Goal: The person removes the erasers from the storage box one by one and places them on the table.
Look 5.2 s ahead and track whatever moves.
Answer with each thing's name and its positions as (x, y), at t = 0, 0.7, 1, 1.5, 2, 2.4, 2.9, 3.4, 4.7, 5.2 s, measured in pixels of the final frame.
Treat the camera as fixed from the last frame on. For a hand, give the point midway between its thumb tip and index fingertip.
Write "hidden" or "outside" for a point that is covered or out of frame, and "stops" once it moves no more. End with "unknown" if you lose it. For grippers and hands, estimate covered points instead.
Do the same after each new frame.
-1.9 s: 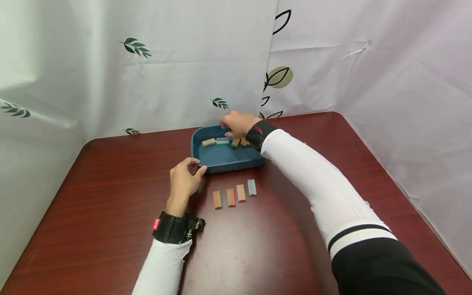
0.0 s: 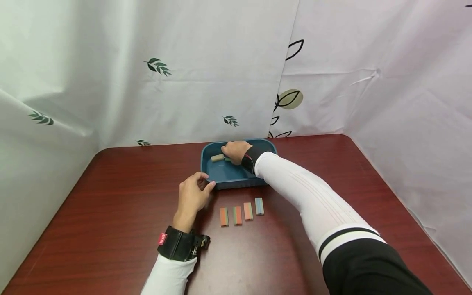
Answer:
purple and green eraser: (229, 158) (229, 155) (231, 154) (236, 154) (249, 158) (265, 170) (273, 184) (271, 194) (272, 201) (272, 201)
right hand: (227, 156) (228, 153) (230, 153) (237, 155) (250, 161) (263, 171) (273, 187) (272, 198) (272, 196) (269, 179)

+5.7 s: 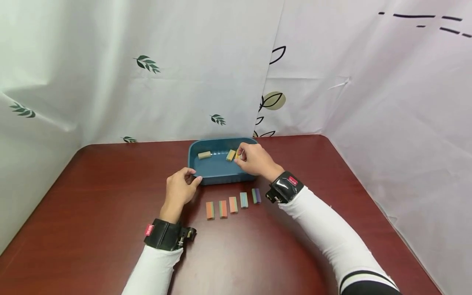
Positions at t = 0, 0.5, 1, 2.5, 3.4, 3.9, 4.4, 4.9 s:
mustard yellow eraser: (231, 155) (231, 155) (231, 155) (228, 157) (229, 153) (232, 151) (237, 156) (247, 167)
right hand: (238, 158) (229, 146) (229, 151) (227, 157) (229, 153) (231, 153) (236, 157) (246, 169)

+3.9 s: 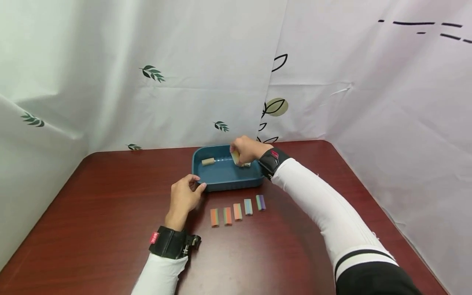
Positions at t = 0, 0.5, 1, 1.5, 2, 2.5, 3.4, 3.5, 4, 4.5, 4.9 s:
mustard yellow eraser: (236, 157) (240, 162) (251, 173) (266, 185) (271, 194) (269, 198) stops
right hand: (235, 158) (240, 163) (250, 175) (265, 188) (271, 196) (269, 201) (271, 192) (271, 189) (260, 171) (249, 154) (248, 156)

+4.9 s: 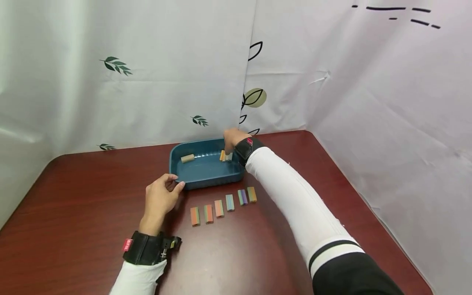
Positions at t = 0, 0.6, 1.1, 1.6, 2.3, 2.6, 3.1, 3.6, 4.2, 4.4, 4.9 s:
pale blue eraser: (229, 157) hidden hidden hidden hidden hidden hidden (230, 155) (241, 161) (248, 167) (260, 185)
right hand: (228, 151) (227, 157) (229, 158) (227, 156) (228, 158) (229, 156) (232, 158) (228, 156) (241, 162) (248, 169) (259, 187)

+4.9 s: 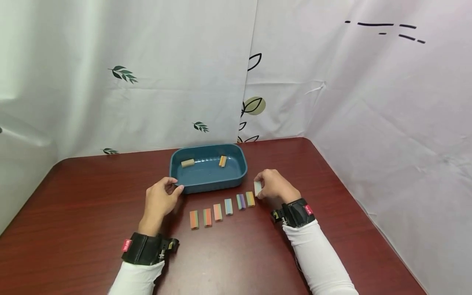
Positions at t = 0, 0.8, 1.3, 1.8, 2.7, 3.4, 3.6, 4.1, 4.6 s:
right hand: (257, 191) (257, 199) (256, 199) (251, 180) (219, 160) (220, 164) (219, 165) stops

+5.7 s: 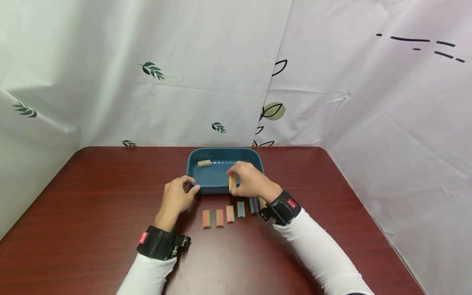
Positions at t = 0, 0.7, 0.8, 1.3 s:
orange and yellow striped eraser: (232, 182) (224, 218) (223, 222) (220, 232)
right hand: (229, 184) (221, 223) (221, 228) (218, 238)

